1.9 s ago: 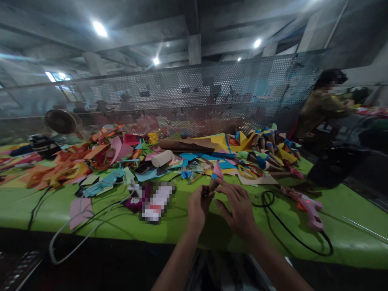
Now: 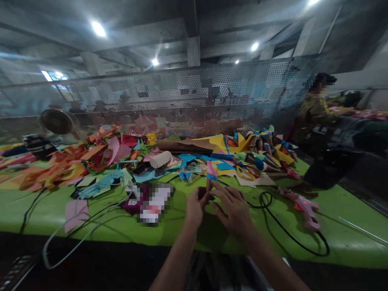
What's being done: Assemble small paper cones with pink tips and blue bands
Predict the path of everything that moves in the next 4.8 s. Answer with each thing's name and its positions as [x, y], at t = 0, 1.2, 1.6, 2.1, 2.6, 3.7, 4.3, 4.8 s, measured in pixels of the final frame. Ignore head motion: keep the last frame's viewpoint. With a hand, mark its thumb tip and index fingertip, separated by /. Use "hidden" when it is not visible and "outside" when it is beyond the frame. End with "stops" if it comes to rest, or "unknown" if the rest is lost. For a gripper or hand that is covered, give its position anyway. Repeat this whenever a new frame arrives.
left hand: [215, 191]/[212, 193] [212, 193]/[210, 197] [210, 196]/[211, 196] [207, 199]/[211, 197] [210, 196]/[211, 196] [211, 195]/[212, 195] [212, 192]/[209, 197] [213, 191]/[211, 194]
right hand: [215, 202]/[210, 195] [215, 201]/[211, 192] [215, 201]/[211, 192] [214, 201]/[211, 192] [216, 199]/[213, 191] [216, 199]/[213, 188] [217, 199]/[213, 188] [215, 201]/[210, 192]

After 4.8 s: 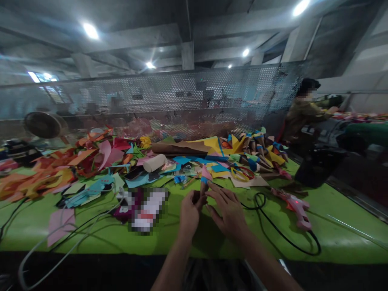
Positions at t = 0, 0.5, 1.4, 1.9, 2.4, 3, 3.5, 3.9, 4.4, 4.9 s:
left hand: [208, 194]/[206, 197] [208, 195]/[204, 197] [206, 193]/[206, 195] [207, 194]/[207, 196] [205, 192]/[206, 193] [203, 191]/[204, 188] [200, 190]/[203, 185] [200, 190]/[200, 185] [201, 190]/[204, 188] [200, 190]/[203, 187]

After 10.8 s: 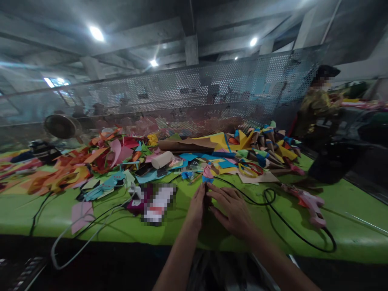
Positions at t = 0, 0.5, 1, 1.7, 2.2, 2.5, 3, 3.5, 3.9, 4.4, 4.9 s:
brown paper cone with pink tip and blue band: [207, 183] [207, 184] [207, 184] [206, 184] [205, 185] [205, 185] [205, 184] [204, 185] [205, 184] [213, 186] [219, 188]
left hand: [204, 184]/[210, 183] [208, 185]/[207, 183] [206, 183]/[210, 182] [204, 184]/[210, 182] [203, 183]/[208, 184] [203, 184]/[208, 185] [202, 183]/[207, 184] [202, 182]/[207, 187] [202, 182]/[209, 186] [213, 187]/[213, 185] [222, 192]/[222, 191]
right hand: [214, 206]/[205, 191] [215, 203]/[209, 190] [216, 203]/[209, 190] [215, 203]/[208, 190] [216, 204]/[208, 190] [216, 204]/[209, 189] [216, 204]/[209, 189] [216, 203]/[210, 188] [220, 200]/[215, 187] [220, 193]/[218, 183] [220, 193]/[219, 184]

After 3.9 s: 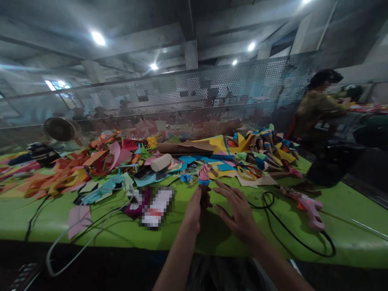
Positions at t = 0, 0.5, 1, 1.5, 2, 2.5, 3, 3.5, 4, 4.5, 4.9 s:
brown paper cone with pink tip and blue band: [204, 187] [211, 189] [218, 191] [227, 185] [228, 184] [229, 182] [228, 184] [223, 188] [224, 188] [225, 187] [221, 189]
left hand: [201, 186]/[207, 189] [212, 190]/[212, 188] [220, 196]/[221, 194] [215, 190]/[215, 191] [225, 181]/[229, 185] [219, 186]/[220, 180] [216, 187]/[216, 187] [217, 186]/[216, 190] [214, 191]/[215, 189] [217, 187]/[217, 188] [215, 188]/[218, 189]
right hand: [218, 204]/[213, 191] [218, 196]/[217, 186] [218, 196]/[217, 187] [229, 190]/[222, 188] [234, 187]/[227, 187] [234, 187]/[226, 186] [233, 187]/[225, 187] [230, 190]/[223, 193] [229, 190]/[224, 192] [230, 190]/[225, 193] [227, 192]/[223, 191]

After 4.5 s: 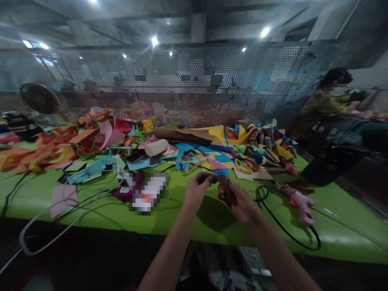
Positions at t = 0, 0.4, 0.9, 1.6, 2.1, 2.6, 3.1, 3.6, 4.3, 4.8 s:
brown paper cone with pink tip and blue band: [222, 178] [218, 180] [214, 181] [225, 176] [220, 178] [223, 177] [221, 178] [218, 179] stops
left hand: [214, 177]/[214, 178] [212, 178]/[214, 179] [210, 183]/[213, 179] [207, 180]/[210, 173] [210, 178]/[212, 180] [203, 178]/[206, 181] [213, 175]/[216, 175] [213, 176]/[216, 176] [217, 178]/[219, 177] [221, 182]/[219, 176]
right hand: [228, 181]/[222, 184] [225, 183]/[219, 182] [219, 186]/[217, 181] [231, 179]/[223, 178] [227, 182]/[221, 183] stops

